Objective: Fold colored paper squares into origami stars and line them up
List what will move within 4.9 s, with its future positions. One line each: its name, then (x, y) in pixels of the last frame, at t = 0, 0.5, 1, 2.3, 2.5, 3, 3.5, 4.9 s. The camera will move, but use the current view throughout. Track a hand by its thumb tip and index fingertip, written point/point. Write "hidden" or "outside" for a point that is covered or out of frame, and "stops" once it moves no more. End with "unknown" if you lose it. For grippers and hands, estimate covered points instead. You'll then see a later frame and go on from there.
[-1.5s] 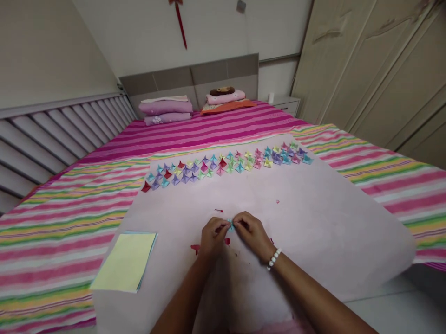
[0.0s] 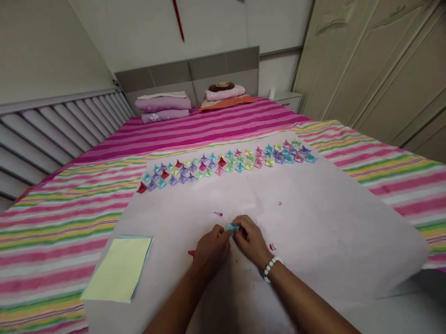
light blue origami star: (232, 228) (231, 231) (228, 232) (136, 203) (135, 201) (132, 204) stops
pale yellow paper square: (119, 269) (119, 269) (119, 269) (119, 269) (119, 269) (119, 269) (109, 275) (86, 282)
left hand: (224, 239)/(230, 234) (223, 237)/(223, 242) (215, 238)/(221, 243) (136, 209)/(133, 206) (137, 207)/(134, 203) (126, 225)/(125, 221) (148, 260)/(132, 249) (113, 265)/(122, 266)
right hand: (237, 231)/(232, 228) (239, 233)/(231, 228) (241, 234)/(228, 227) (251, 227)/(249, 222) stops

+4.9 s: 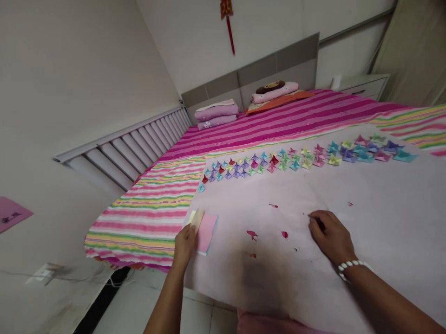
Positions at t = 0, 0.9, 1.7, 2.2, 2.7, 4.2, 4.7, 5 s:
pale yellow paper square: (195, 222) (268, 282) outside (324, 318) (287, 309) outside outside outside
left hand: (194, 225)/(198, 229) (245, 234)/(251, 229) (314, 295)/(305, 286) (262, 253)/(279, 249) (281, 265)/(282, 256) (300, 293)/(285, 271) (292, 282)/(291, 276) (289, 278)/(286, 275)
right hand: (312, 219)/(309, 217) (290, 251)/(284, 237) (323, 264)/(327, 278) (330, 268)/(334, 271) (310, 309)/(325, 256) (310, 290)/(305, 278) (301, 290)/(303, 258) (296, 295)/(298, 280)

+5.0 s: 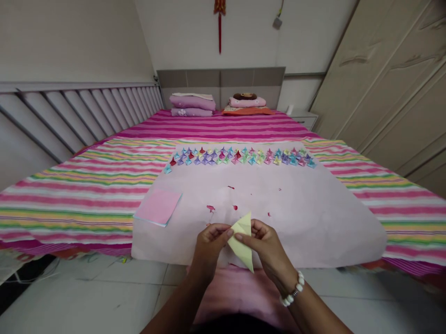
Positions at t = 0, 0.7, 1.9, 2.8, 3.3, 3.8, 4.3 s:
left hand: (233, 229)/(231, 229) (230, 229)/(223, 246) (231, 227)/(226, 245) (242, 232)/(242, 226) (235, 238)/(238, 221) (245, 250)/(245, 228) (240, 231)/(239, 220)
right hand: (235, 234)/(239, 228) (256, 206)/(250, 215) (247, 223)/(246, 236) (243, 234)/(236, 230) (247, 235)/(237, 226) (252, 237)/(246, 234) (242, 234)/(241, 235)

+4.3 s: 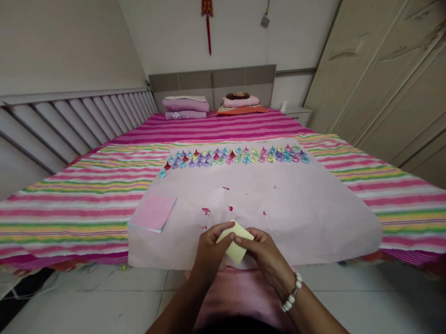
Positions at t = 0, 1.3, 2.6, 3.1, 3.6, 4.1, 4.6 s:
pale yellow paper square: (236, 241) (241, 226) (239, 234) (239, 235) (236, 236) (242, 233) (235, 226)
left hand: (234, 233)/(233, 222) (237, 237)/(233, 224) (237, 242)/(237, 240) (234, 242)/(244, 239) (239, 242)/(238, 239) (226, 228)/(215, 211) (232, 233)/(233, 236)
right hand: (236, 236)/(236, 236) (243, 230)/(244, 233) (247, 238)/(245, 219) (249, 240)/(244, 231) (243, 242)/(242, 227) (247, 232)/(249, 209) (263, 226)/(246, 212)

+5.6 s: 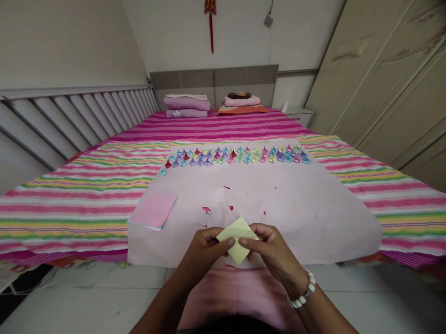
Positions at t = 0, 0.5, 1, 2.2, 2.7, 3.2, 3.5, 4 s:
pale yellow paper square: (238, 238) (238, 245) (237, 249) (242, 239) (238, 236) (239, 237) (238, 239) (240, 241)
left hand: (237, 239)/(242, 239) (229, 238)/(235, 240) (235, 233)/(228, 217) (236, 238)/(230, 237) (239, 236)/(237, 223) (237, 240)/(226, 223) (232, 236)/(230, 222) (236, 238)/(242, 227)
right hand: (240, 240)/(241, 240) (250, 243)/(246, 240) (238, 239)/(244, 246) (240, 236)/(236, 234) (241, 234)/(233, 232) (248, 229)/(242, 226) (245, 233)/(237, 228) (247, 236)/(240, 234)

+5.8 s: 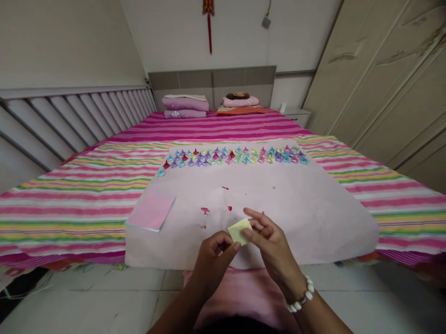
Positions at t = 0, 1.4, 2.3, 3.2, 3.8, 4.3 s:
pale yellow paper square: (240, 232) (240, 233) (236, 234) (233, 238) (237, 241) (238, 240)
left hand: (239, 242)/(233, 253) (232, 237)/(237, 237) (234, 241)/(234, 229) (229, 229)/(230, 231) (232, 239)/(232, 239) (233, 235)/(232, 235)
right hand: (244, 229)/(245, 212) (241, 241)/(243, 237) (238, 239)/(239, 229) (240, 234)/(241, 240) (240, 234)/(242, 243) (234, 240)/(234, 238)

